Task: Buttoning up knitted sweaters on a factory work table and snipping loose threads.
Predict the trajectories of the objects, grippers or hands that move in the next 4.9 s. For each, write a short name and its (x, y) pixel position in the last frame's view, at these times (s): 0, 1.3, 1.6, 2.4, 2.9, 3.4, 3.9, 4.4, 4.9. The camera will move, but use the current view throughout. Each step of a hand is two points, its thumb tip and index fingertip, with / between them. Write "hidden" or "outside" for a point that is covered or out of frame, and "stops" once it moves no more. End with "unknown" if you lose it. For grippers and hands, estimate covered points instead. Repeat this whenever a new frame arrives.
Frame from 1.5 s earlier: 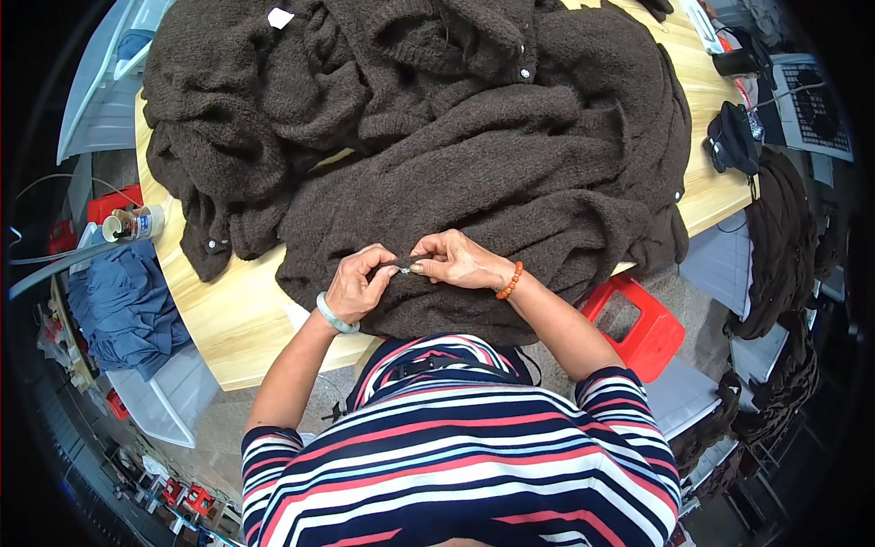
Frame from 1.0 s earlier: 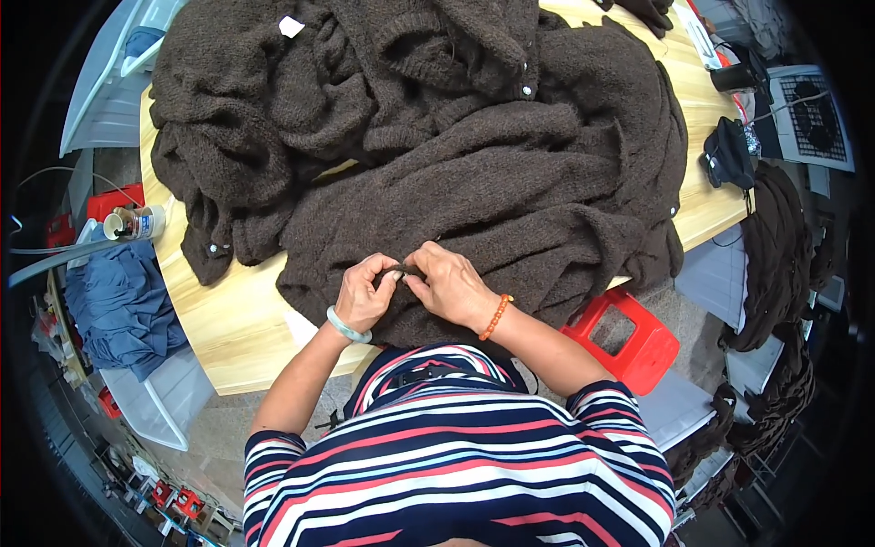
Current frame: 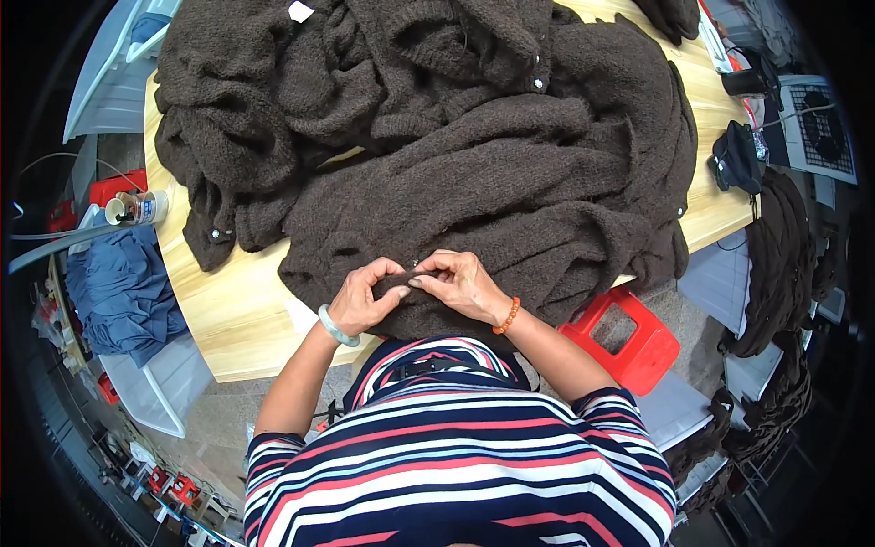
dark brown knitted cardigan: (458, 213) (461, 211) (475, 207) (472, 209) (476, 208) (474, 214) (468, 214) stops
left hand: (399, 286)/(398, 279) (399, 267)/(406, 248) (409, 250)/(409, 248) (408, 260)/(411, 261) (401, 271)/(407, 261) (395, 268)/(399, 262) (402, 265)/(408, 261) (402, 275)/(406, 269) (396, 278)/(389, 268)
right hand: (415, 281)/(416, 271) (427, 296)/(426, 287) (419, 292)/(419, 281) (425, 274)/(421, 256) (418, 273)/(417, 259) (418, 276)/(415, 261) (429, 270)/(423, 262) (433, 273)/(425, 267) (426, 276)/(427, 269)

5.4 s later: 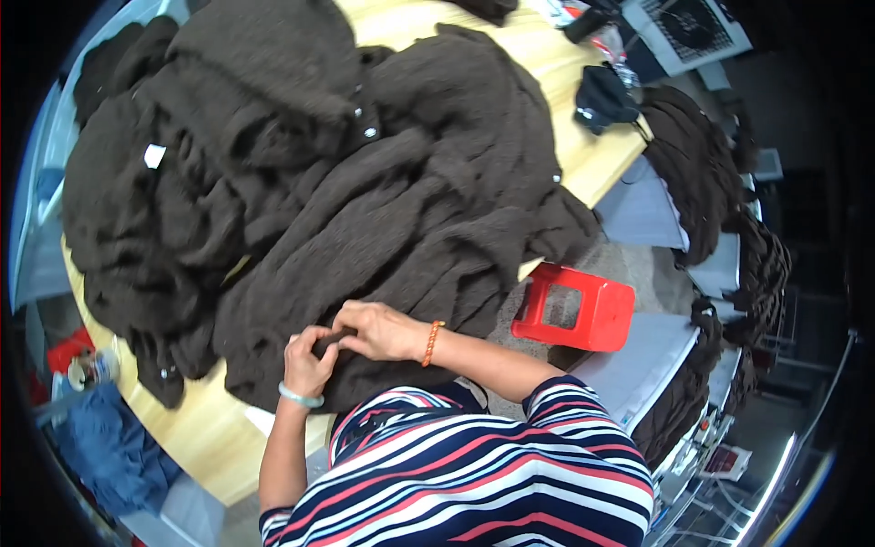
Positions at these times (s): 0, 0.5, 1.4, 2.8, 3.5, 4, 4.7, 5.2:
dark brown knitted cardigan: (366, 267) (361, 281) (382, 254) (363, 269) stops
left hand: (335, 347)/(329, 336) (335, 346)/(337, 336) (327, 312)/(324, 317) (343, 334)/(341, 320) (342, 325)/(343, 323) (346, 331)/(345, 328) (349, 340)/(349, 337) (350, 339)/(348, 334)
right hand: (345, 341)/(340, 330) (354, 347)/(350, 340) (342, 326)/(340, 320) (355, 327)/(352, 314) (362, 329)/(355, 320) (368, 328)/(362, 323) (368, 342)/(365, 336) (363, 339)/(364, 344)

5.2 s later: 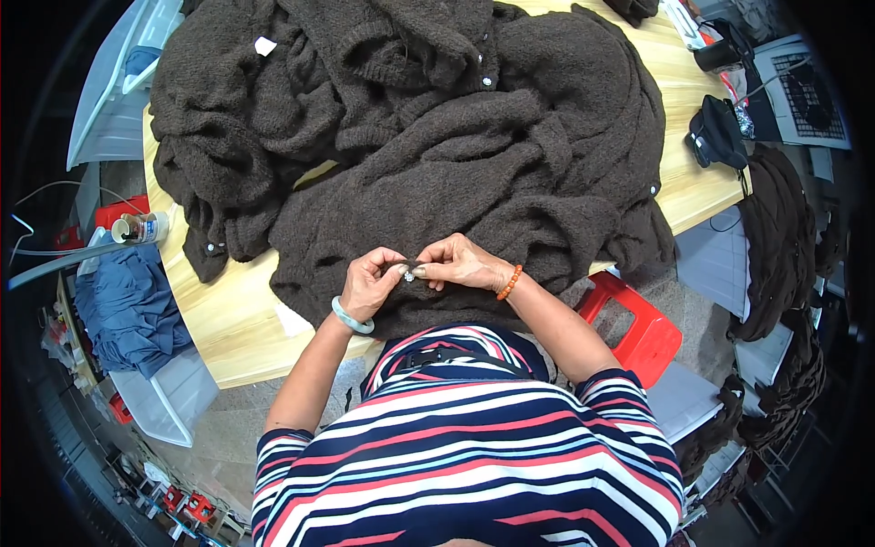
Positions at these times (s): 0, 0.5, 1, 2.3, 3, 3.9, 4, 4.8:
left hand: (404, 268)/(405, 263) (410, 280)/(403, 262) (407, 279)/(401, 263) (409, 273)/(416, 256) (399, 218)/(397, 216) (415, 253)/(416, 246) (416, 255)/(417, 246) (414, 257)/(416, 253)
right hand: (417, 271)/(416, 277) (412, 263)/(416, 272) (410, 268)/(412, 270) (433, 277)/(429, 270) (417, 266)/(416, 257) (422, 258)/(422, 245) (424, 256)/(424, 244) (436, 261)/(431, 251)

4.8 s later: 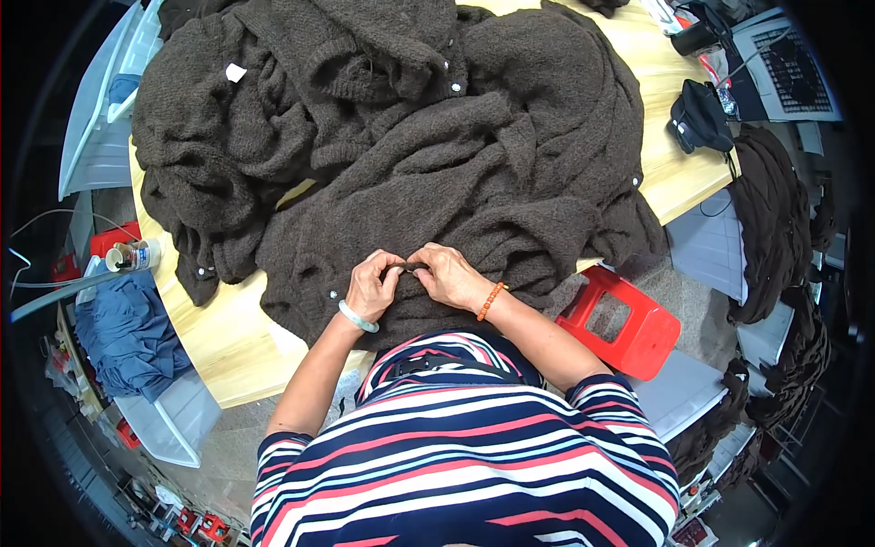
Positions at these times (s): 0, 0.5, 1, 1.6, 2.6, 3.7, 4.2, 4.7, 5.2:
dark brown knitted cardigan: (558, 79) (558, 79) (558, 79) (558, 79) (577, 119) (618, 174) (392, 189) (453, 195) (598, 266)
left hand: (397, 269)/(398, 265) (401, 270)/(404, 265) (402, 274)/(405, 269) (407, 290)/(402, 284) (462, 285)/(452, 230) (477, 380)/(491, 381) (278, 347)/(281, 320) (428, 367)/(453, 320) (470, 428)/(493, 419)
right hand: (419, 271)/(413, 261) (426, 270)/(419, 265) (429, 273)/(422, 267) (424, 294)/(426, 284) (548, 201)/(570, 223) (710, 97)/(723, 88) (413, 214)/(388, 152) (523, 123)/(506, 113) (718, 48)/(724, 29)

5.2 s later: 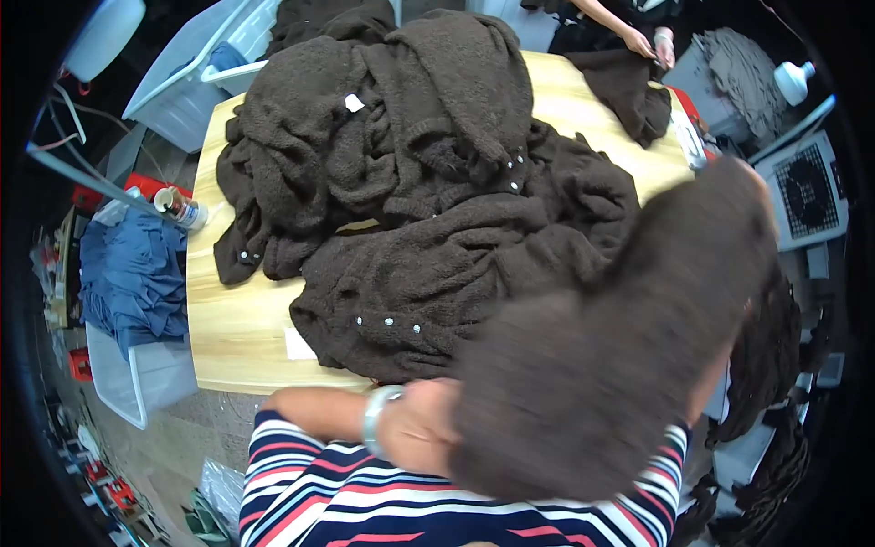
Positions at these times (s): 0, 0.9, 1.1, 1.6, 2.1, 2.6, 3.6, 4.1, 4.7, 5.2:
dark brown knitted cardigan: (602, 349) (457, 267) (459, 266) (462, 281) (485, 260) (469, 272) (462, 283) (447, 285) stops
left hand: (470, 445)/(495, 438) (404, 304)/(406, 291) (388, 340)/(395, 326) (286, 347)/(280, 342) (354, 256)/(351, 260) (370, 237)/(368, 229) (373, 368)/(373, 352) (370, 349)/(370, 348) (384, 350)/(384, 345) (385, 357)/(384, 352)
right hand: (729, 183)/(737, 167) (433, 312)/(427, 282) (417, 339)/(413, 311) (609, 373)/(620, 360) (626, 274)/(628, 273) (512, 207)/(508, 195) (554, 324)/(551, 316) (396, 352)/(395, 353) (400, 355)/(398, 356) (400, 362)/(402, 358)

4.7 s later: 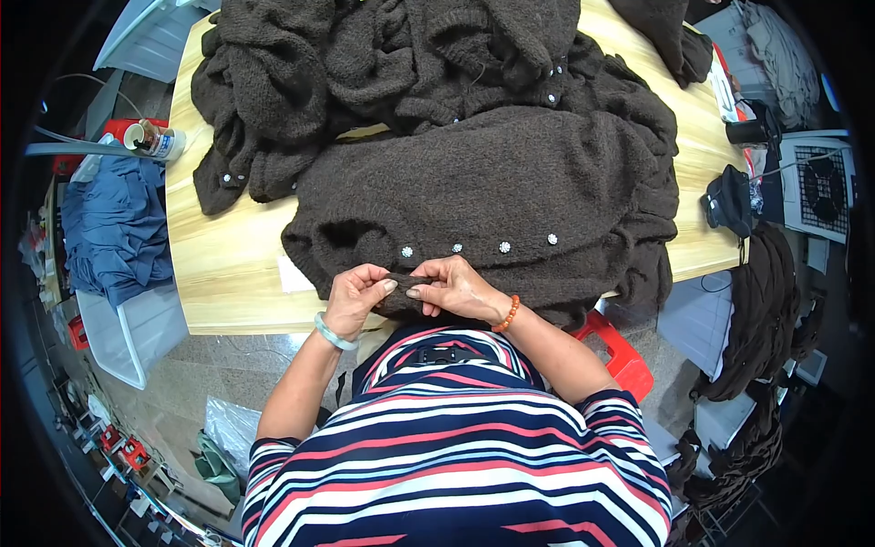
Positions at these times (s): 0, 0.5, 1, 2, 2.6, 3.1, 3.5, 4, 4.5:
dark brown knitted cardigan: (476, 208) (474, 208) (476, 206) (493, 202) (491, 199) (472, 206) stops
left hand: (392, 284)/(390, 277) (393, 292)/(391, 286) (402, 248)/(403, 247) (391, 270)/(393, 272) (391, 276)/(395, 264) (398, 271)/(401, 262) (400, 273)/(404, 265) (404, 284)/(411, 255) (428, 297)/(420, 283)
right hand: (412, 290)/(408, 290) (412, 298)/(413, 292) (415, 307)/(415, 292) (410, 282)/(410, 266) (409, 283)/(409, 269) (423, 278)/(417, 267) (421, 282)/(419, 277) (451, 294)/(447, 285) (446, 278)/(441, 286)

